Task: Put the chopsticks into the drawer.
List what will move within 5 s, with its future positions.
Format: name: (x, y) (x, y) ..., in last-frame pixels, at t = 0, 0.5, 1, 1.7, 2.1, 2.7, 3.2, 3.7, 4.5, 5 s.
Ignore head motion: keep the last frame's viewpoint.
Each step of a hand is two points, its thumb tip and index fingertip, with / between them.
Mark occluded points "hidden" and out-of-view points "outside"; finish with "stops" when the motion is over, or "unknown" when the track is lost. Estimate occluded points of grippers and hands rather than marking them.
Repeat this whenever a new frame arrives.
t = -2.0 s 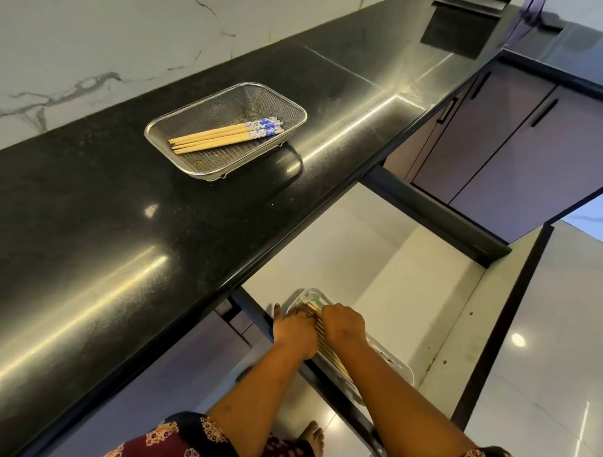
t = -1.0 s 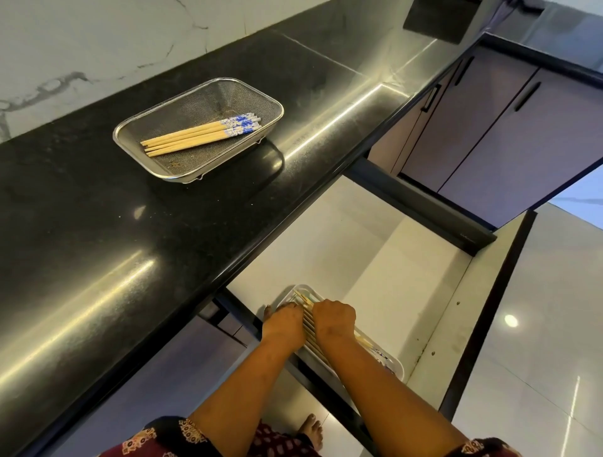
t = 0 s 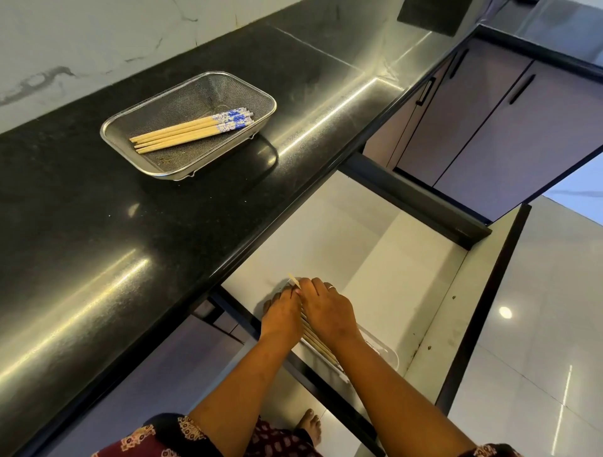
bunch of wooden chopsticks with blue-patterned ends: (318, 339) (317, 339) (321, 332) (328, 329) (326, 333) (329, 335) (322, 340) (303, 330) stops
left hand: (299, 308)/(300, 287) (291, 296)/(294, 295) (293, 312)/(295, 300) (318, 321)/(322, 299) (315, 321)/(314, 296) (324, 335)/(314, 306) (321, 333)/(298, 298) (234, 193)/(233, 165) (145, 129)/(155, 122) (145, 130)/(157, 126)
right hand: (300, 297)/(302, 287) (305, 295)/(305, 286) (325, 326)/(321, 314) (334, 344)/(328, 315) (328, 338)/(320, 311) (344, 352)/(340, 340) (337, 348)/(333, 340) (250, 197)/(244, 202) (186, 141)/(177, 127) (175, 136)/(178, 135)

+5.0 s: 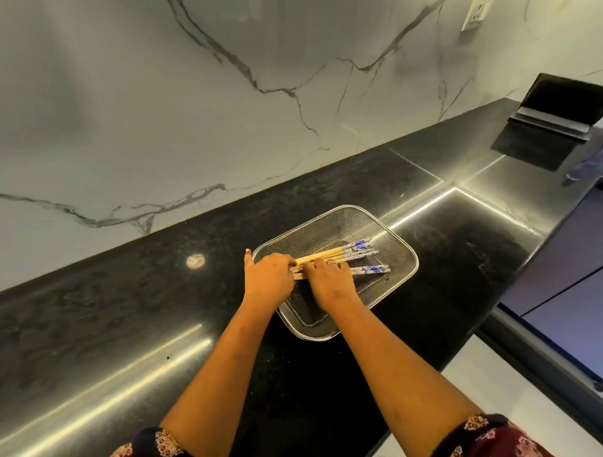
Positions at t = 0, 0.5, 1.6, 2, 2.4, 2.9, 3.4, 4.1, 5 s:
bunch of wooden chopsticks with blue-patterned ends: (330, 272) (336, 274) (339, 276) (340, 276) (335, 276) (326, 247) (355, 327) (411, 446) outside
left hand: (287, 264)/(295, 258) (286, 266)/(293, 263) (286, 275)/(290, 270) (286, 277)/(289, 275) (291, 283)/(289, 267) (315, 244)/(314, 228) (321, 253)/(333, 268) (400, 407)/(425, 440) outside
right hand: (310, 272)/(309, 267) (311, 270)/(305, 263) (312, 268)/(310, 261) (316, 266)/(312, 261) (319, 272)/(314, 266) (305, 244)/(296, 240) (373, 362)/(363, 353) outside outside

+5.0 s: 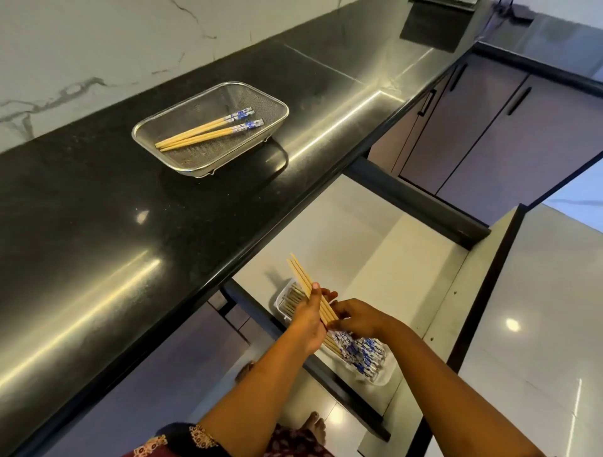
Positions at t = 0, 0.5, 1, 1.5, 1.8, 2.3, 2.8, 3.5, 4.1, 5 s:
bunch of wooden chopsticks with blue-patterned ends: (325, 309) (326, 324) (324, 323) (326, 325) (325, 323) hidden hidden hidden hidden hidden
bunch of wooden chopsticks with blue-patterned ends: (208, 131) (208, 131) (208, 131) (208, 131) (208, 131) (208, 131) (200, 132) (214, 135) (189, 101) (256, 244)
left hand: (319, 285)/(332, 294) (287, 295)/(292, 280) (289, 298)/(295, 285) (288, 303)/(289, 277) (291, 298)/(296, 278) (202, 170)/(208, 151) (156, 140)/(165, 128) (156, 134)/(154, 114) (140, 80)/(143, 65) (209, 217)/(214, 210)
right hand: (329, 326)/(329, 325) (346, 340)/(334, 321) (330, 337)/(330, 331) (336, 340)/(336, 336) (341, 339)/(338, 327) (232, 212)/(242, 214) (193, 142)/(185, 125) (187, 133)/(187, 132) (153, 89)/(146, 80) (324, 253)/(297, 268)

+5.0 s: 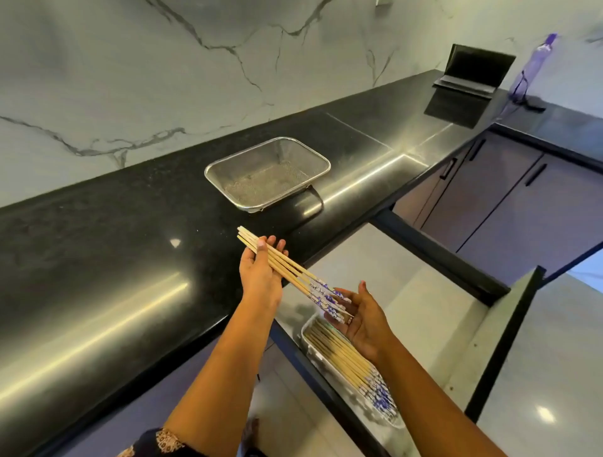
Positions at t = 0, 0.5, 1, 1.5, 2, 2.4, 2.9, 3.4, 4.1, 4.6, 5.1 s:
bunch of wooden chopsticks with blue-patterned ends: (293, 271) (299, 301) (282, 341) (323, 342) (368, 350) (375, 357) (353, 360) (349, 361) stops
left hand: (262, 241)/(267, 236) (275, 276)/(281, 271) (259, 328)/(268, 327) (312, 326)/(321, 328) (363, 329)/(372, 327) (322, 362)/(312, 346) (329, 354)/(325, 333) (339, 362)/(332, 365) (334, 357)/(328, 360) (336, 356)/(335, 340) (339, 360)/(333, 340)
right hand: (355, 284)/(329, 295) (364, 326)/(335, 325) (330, 379)/(314, 390) (372, 382)/(366, 397) (389, 374)/(389, 384) (388, 373)/(407, 378) (368, 378)/(371, 370) (366, 371)/(364, 359) (358, 371)/(356, 365) (359, 371)/(361, 352) (358, 365)/(366, 373)

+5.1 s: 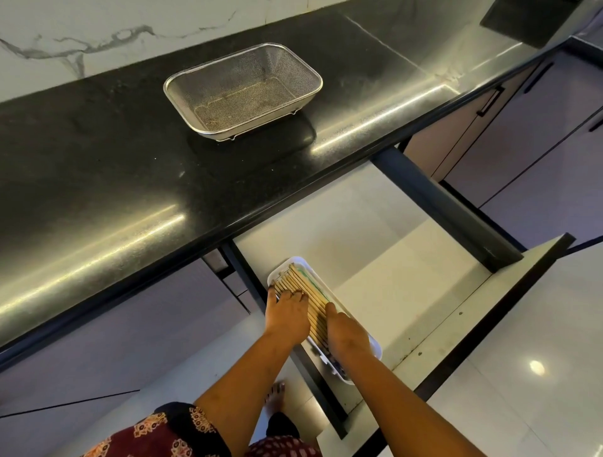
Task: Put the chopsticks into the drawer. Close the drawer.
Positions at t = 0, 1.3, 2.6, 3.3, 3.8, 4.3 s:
mauve kitchen drawer with white interior and black handle: (369, 273) (369, 273) (418, 296) (480, 330) (514, 322) (492, 291)
left hand: (304, 311)/(304, 290) (315, 319)/(299, 303) (415, 422)/(383, 386) outside/(418, 456) outside/(450, 439) (442, 418)/(425, 363)
right hand: (323, 319)/(331, 327) (330, 340)/(323, 338) (444, 400)/(426, 362) (544, 392)/(521, 344) (590, 307)/(542, 305) (548, 256)/(503, 264)

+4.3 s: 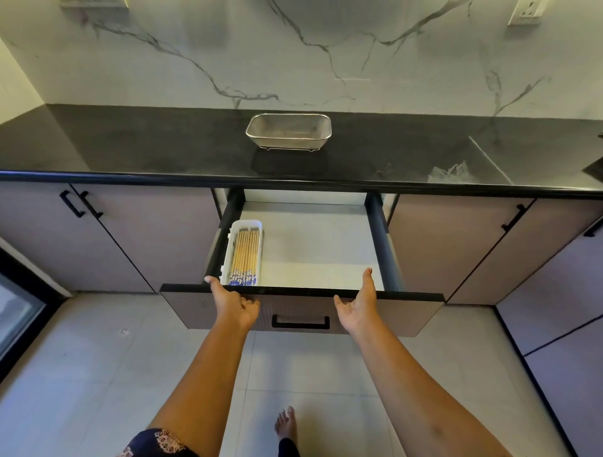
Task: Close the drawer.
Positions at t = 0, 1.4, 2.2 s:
mauve kitchen drawer with white interior and black handle: (304, 254) (297, 190) (301, 184)
left hand: (213, 272)/(245, 275) (249, 170)/(262, 182) (234, 134)/(210, 140)
right hand: (365, 265)/(359, 279) (345, 174)/(334, 187) (327, 118)/(354, 120)

